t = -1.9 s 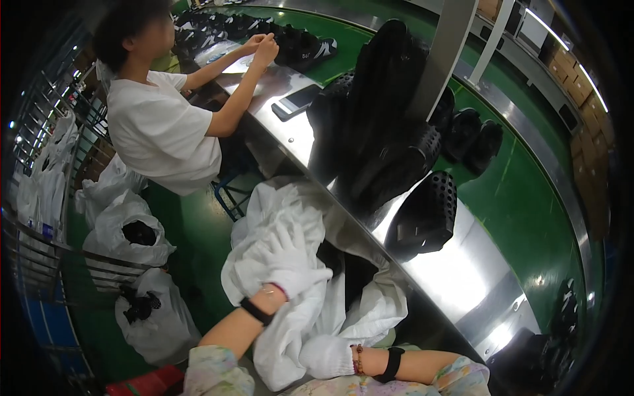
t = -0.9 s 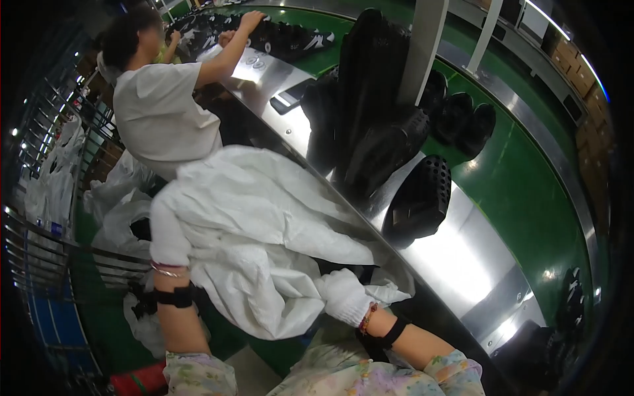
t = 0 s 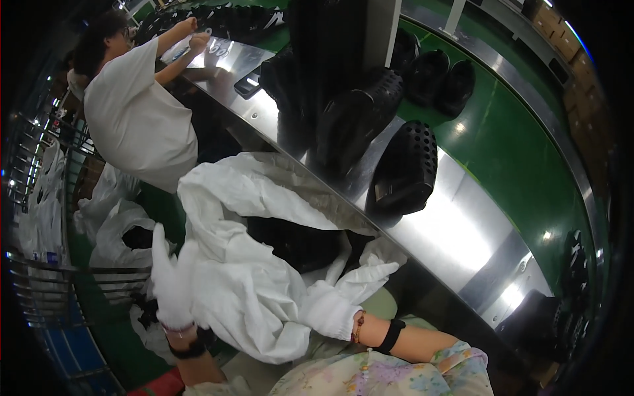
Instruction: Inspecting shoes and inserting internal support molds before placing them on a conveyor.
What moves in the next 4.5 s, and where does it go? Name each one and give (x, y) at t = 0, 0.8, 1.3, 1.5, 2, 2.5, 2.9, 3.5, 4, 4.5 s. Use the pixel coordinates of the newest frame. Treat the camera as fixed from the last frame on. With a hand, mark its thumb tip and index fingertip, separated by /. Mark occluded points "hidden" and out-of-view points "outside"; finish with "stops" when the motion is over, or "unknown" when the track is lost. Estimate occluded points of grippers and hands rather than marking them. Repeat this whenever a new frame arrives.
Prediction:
white woven sack: (272, 257) (345, 253) (342, 244) (297, 251) (304, 257) (439, 315) outside outside outside outside
left hand: (183, 248)/(160, 229) (393, 250)/(385, 227) (374, 243)/(368, 220) (312, 217)/(301, 197) (317, 198)/(310, 186) (414, 270)/(408, 247) (492, 380)/(499, 362) outside outside (438, 330)/(440, 312)
right hand: (312, 315)/(315, 314) (296, 265)/(301, 249) (293, 255)/(301, 237) (288, 264)/(294, 260) (304, 252)/(302, 240) (368, 389)/(372, 377) unknown

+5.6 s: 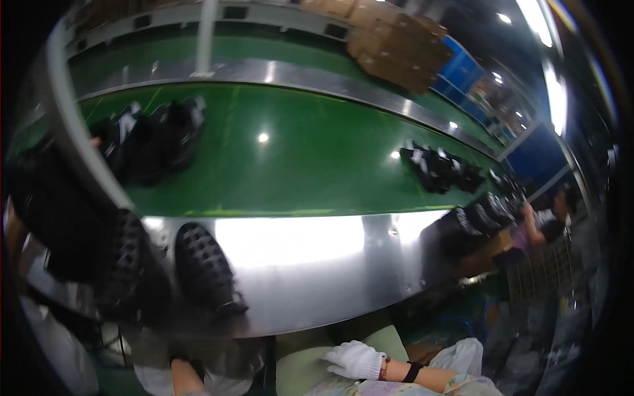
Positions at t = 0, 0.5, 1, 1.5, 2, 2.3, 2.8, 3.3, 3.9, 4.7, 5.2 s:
white woven sack: (193, 364) (181, 392) outside outside outside outside (188, 395) (187, 380) (183, 381) (190, 387) (193, 380)
stack of black perforated molds: hidden hidden hidden hidden hidden hidden hidden hidden (233, 362) (222, 373) outside
left hand: (171, 331)/(164, 328) outside unknown
right hand: (330, 370)/(327, 359) (251, 392)/(217, 384) (228, 378)/(227, 371) outside outside outside outside outside outside outside/(281, 391) (234, 343)/(238, 344)

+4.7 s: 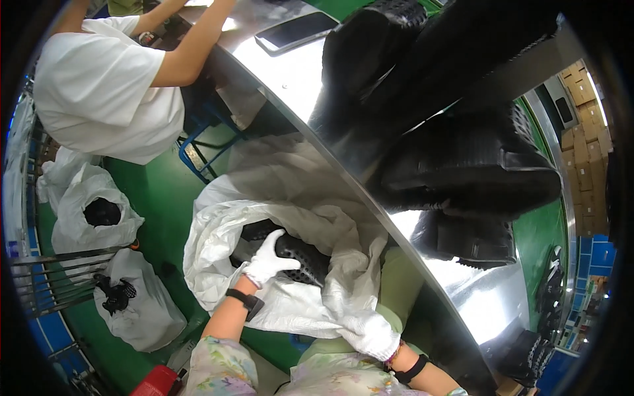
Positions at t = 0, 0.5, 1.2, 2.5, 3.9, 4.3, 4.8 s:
white woven sack: (287, 252) (283, 245) (439, 359) hidden hidden hidden hidden
stack of black perforated molds: (299, 259) (260, 266) (475, 361) (513, 342) stops
black and white left sneaker: hidden hidden (567, 283) (567, 283) (515, 284) (528, 320) (531, 312)
black and white right sneaker: hidden hidden (568, 300) (568, 300) (528, 320) (521, 319) (519, 316)
left hand: (297, 265)/(284, 230) (222, 266)/(222, 238) (475, 346)/(485, 304) (474, 302)/(478, 290) (495, 277)/(492, 261) (503, 311)/(514, 305) (508, 311)/(528, 299)
right hand: (340, 331)/(341, 324) (345, 250)/(343, 252) (435, 394)/(497, 345) (555, 331)/(562, 325) (488, 337)/(496, 329) (495, 329)/(500, 319) (502, 329)/(498, 322)

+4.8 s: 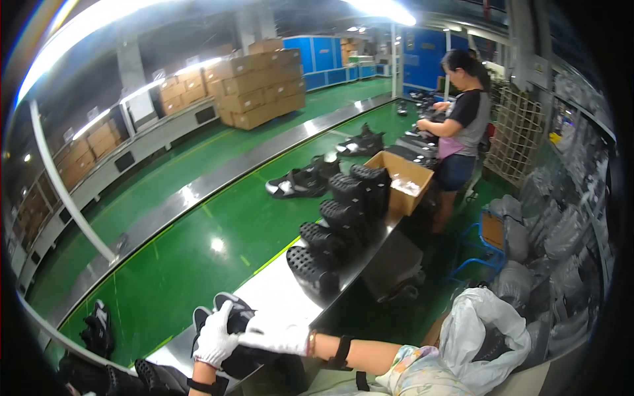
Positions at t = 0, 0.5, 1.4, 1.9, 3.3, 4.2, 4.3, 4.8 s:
black perforated shoe mold: (347, 186) (347, 186) (347, 186) (336, 209) (256, 334) (255, 334) hidden hidden
left hand: (243, 331)/(233, 306) (233, 327)/(232, 309) (235, 323)/(228, 308) (236, 322)/(229, 308) (237, 320)/(228, 300) (230, 318)/(232, 309) (220, 313)/(228, 310) (218, 329)/(211, 318)
right hand: (249, 346)/(255, 338) (250, 321)/(245, 315) (332, 248)/(329, 237) (336, 237)/(329, 235) (265, 336)/(270, 318) (251, 338)/(251, 319) (253, 336)/(250, 312) (274, 326)/(263, 319)

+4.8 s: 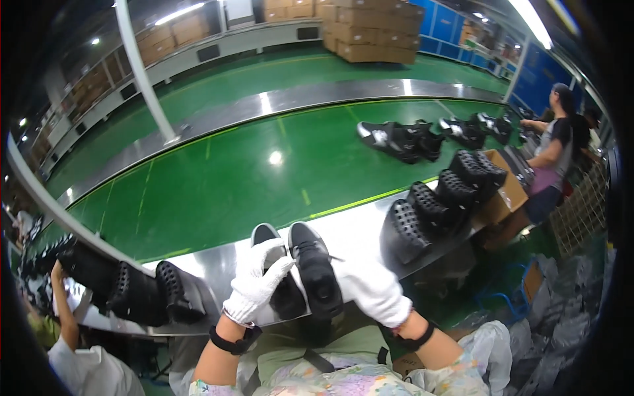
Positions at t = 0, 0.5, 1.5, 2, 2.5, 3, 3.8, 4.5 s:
black and white left sneaker: (277, 272) (272, 260) (260, 271) (242, 281) (244, 278) (250, 275) (247, 273) (238, 273)
black and white right sneaker: (314, 269) (313, 271) (311, 252) (280, 247) (301, 247) stops
black perforated shoe mold: (122, 287) (122, 287) (122, 287) (122, 287) (123, 285) (116, 280) (122, 284) (104, 290)
left hand: (285, 261)/(281, 245) (294, 284)/(298, 273) (284, 290)/(278, 271) (132, 314)/(99, 287) (128, 313)/(115, 286) (119, 315)/(108, 299) (121, 314)/(114, 293) (120, 339)/(99, 327)
right hand: (350, 279)/(345, 268) (350, 267)/(340, 268) (326, 262)/(320, 240) (273, 260)/(259, 245) (258, 287)/(249, 273) (270, 289)/(264, 277) (256, 298)/(249, 286) (234, 316)/(220, 291)

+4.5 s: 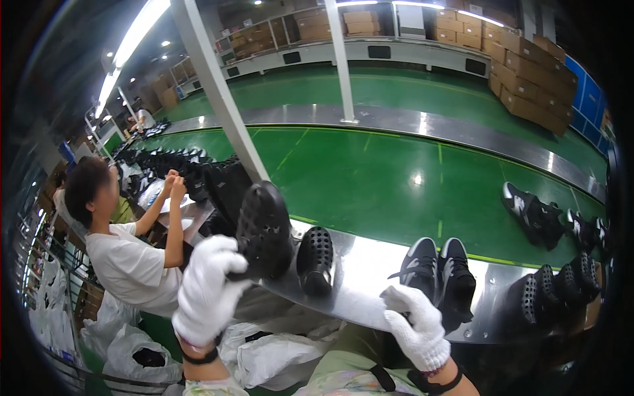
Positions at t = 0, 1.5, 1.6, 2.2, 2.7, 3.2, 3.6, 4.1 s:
black and white left sneaker: (418, 277) (418, 284) (419, 284) (406, 274) (413, 274) (412, 284) stops
black perforated shoe mold: (263, 228) (468, 324) (472, 318) hidden hidden hidden hidden hidden
left hand: (247, 281)/(238, 262) (414, 292)/(423, 276) (417, 286)/(424, 270) (420, 285)/(423, 277) (421, 301)/(429, 288) (404, 307)/(407, 288) (385, 301)/(390, 283) (384, 315)/(377, 292)
right hand: (390, 313)/(393, 286) (466, 346)/(484, 323) (471, 340)/(489, 316) (408, 301)/(427, 285) (420, 298)/(432, 286) (430, 284)/(428, 276) (428, 287)/(425, 278) (479, 311)/(488, 296)

